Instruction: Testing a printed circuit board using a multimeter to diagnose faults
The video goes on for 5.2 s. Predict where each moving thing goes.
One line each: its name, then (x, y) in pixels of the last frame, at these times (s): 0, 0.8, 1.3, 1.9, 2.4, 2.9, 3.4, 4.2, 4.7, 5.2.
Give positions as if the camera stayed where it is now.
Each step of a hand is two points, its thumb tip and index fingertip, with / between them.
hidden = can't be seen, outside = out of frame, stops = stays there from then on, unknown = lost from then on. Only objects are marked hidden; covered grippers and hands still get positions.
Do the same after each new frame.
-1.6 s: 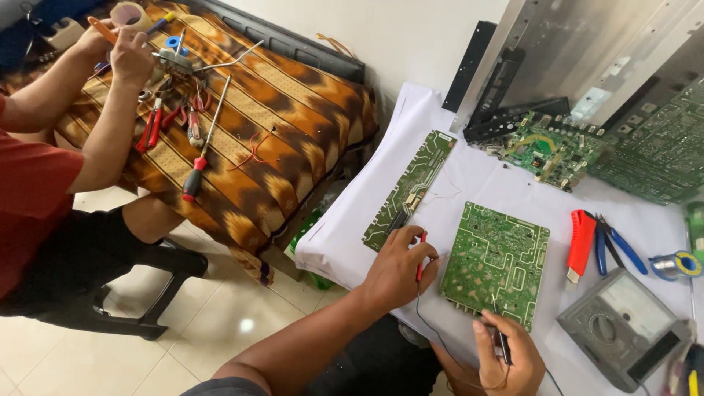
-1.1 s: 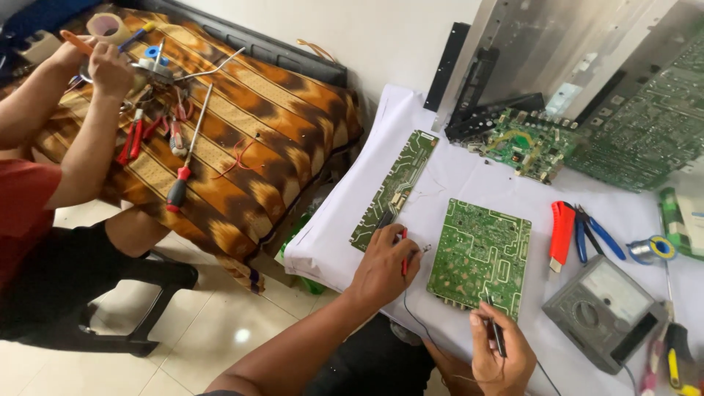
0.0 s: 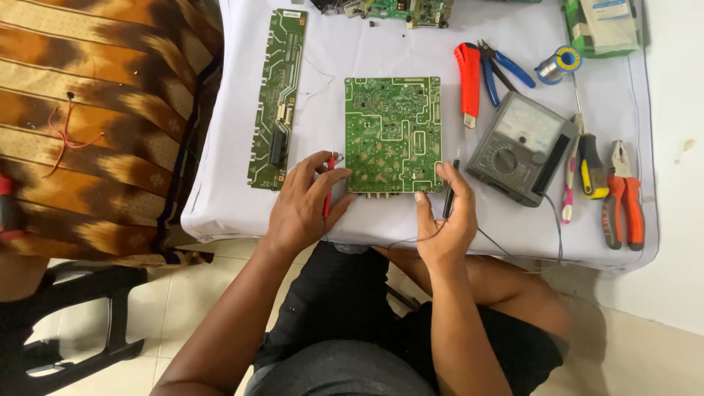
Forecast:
red multimeter probe: (328, 185) (330, 202) (330, 204) (329, 204) (326, 200) (326, 200) (326, 200) (336, 183) stops
black multimeter probe: (450, 195) (410, 220) (401, 215) stops
left hand: (350, 194)/(348, 170) (352, 199)/(353, 189) (350, 198)/(354, 194) (350, 198)/(355, 192) (347, 194)/(351, 190) (347, 193)/(352, 188) (348, 193)/(351, 189) (355, 183)/(348, 179) (355, 185)/(350, 181) (358, 187)/(355, 183)
right hand: (422, 191)/(447, 166) (390, 209)/(389, 205) (384, 205)/(383, 199) stops

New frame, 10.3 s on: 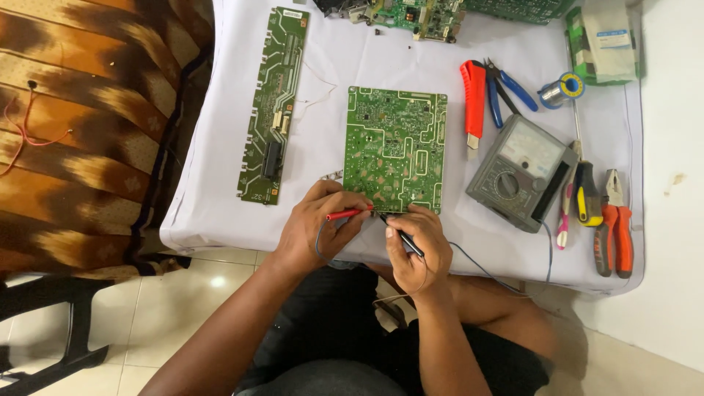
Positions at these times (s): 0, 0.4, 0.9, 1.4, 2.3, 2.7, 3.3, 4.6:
black multimeter probe: (406, 239) (420, 246) (418, 241) (417, 241) (418, 243) stops
right hand: (389, 226)/(388, 223) (404, 233)/(401, 229) (403, 230)/(402, 227) (402, 228)/(399, 226) (403, 229)/(401, 225) stops

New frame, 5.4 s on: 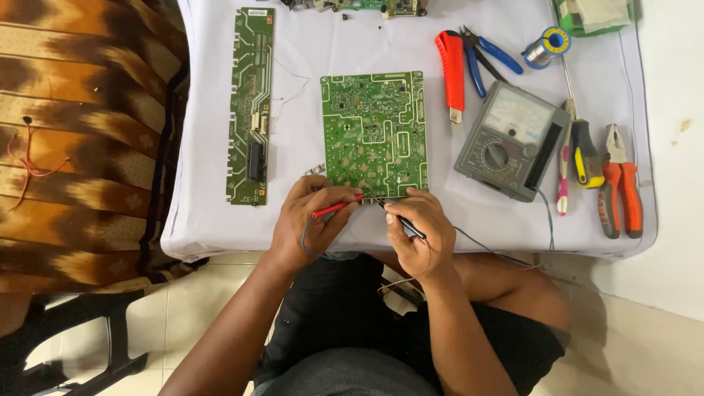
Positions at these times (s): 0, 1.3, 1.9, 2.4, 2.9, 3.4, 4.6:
red multimeter probe: (334, 207) (334, 208) (325, 205) (326, 205) (327, 204) (329, 204) (320, 203)
left hand: (352, 203)/(352, 196) (353, 205)/(352, 198) (348, 201)/(343, 195) (348, 202)/(343, 196) (348, 202)/(344, 196) (348, 199)/(342, 193) (344, 198)/(337, 194)

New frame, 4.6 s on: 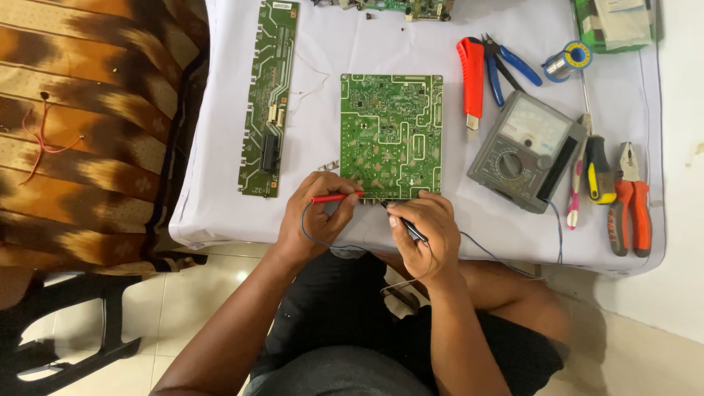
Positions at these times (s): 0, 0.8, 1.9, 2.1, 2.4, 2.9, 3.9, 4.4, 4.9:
red multimeter probe: (333, 198) (330, 200) (327, 199) (334, 201) (343, 208) (352, 217) (357, 213) stops
black multimeter probe: (410, 227) (402, 227) (401, 228) (414, 228) (417, 226) (423, 228) stops
left hand: (358, 194)/(351, 191) (351, 195)/(347, 194) (349, 193)/(346, 192) (356, 196)/(352, 192) (364, 202)/(361, 197) (371, 212)/(376, 205) (371, 209)/(378, 200) stops
right hand: (392, 218)/(389, 211) (384, 217)/(381, 208) (382, 221)/(379, 211) (394, 219)/(393, 209) (402, 214)/(401, 209) (411, 212)/(406, 210) stops

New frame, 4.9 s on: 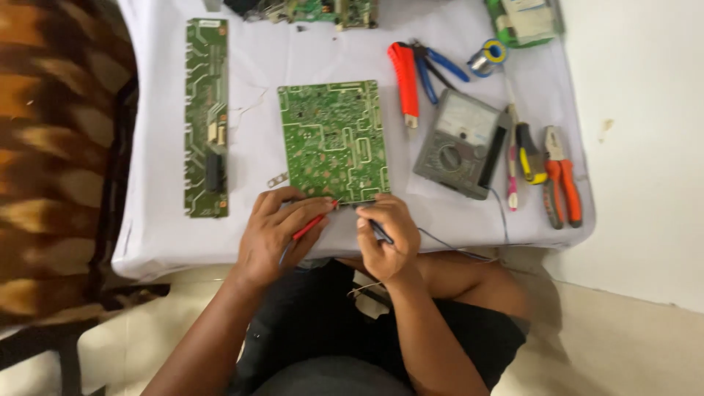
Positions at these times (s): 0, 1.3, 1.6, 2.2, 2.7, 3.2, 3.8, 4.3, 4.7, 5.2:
red multimeter probe: (311, 223) (311, 224) (310, 223) (311, 223) (311, 225) (306, 232) (281, 221) (296, 206) (268, 218) (283, 208)
black multimeter probe: (377, 228) (380, 223) (383, 225) (378, 224) (380, 223) (367, 225) (375, 227) (394, 227) (376, 224) (395, 220)
left hand: (324, 219)/(332, 208) (324, 221)/(330, 209) (324, 221)/(328, 209) (323, 221)/(329, 209) (326, 222)/(332, 209) (321, 233)/(326, 218) (300, 221)/(307, 202) (311, 211)/(315, 186) (287, 219)/(291, 203) (299, 208)/(297, 196)
right hand: (362, 216)/(358, 214) (362, 211)/(358, 211) (366, 213)/(362, 212) (362, 213)/(358, 213) (363, 212)/(359, 210) (353, 217)/(344, 205) (358, 220)/(361, 206) (369, 219)/(371, 203) (355, 218)/(361, 199) (375, 212)/(376, 196)

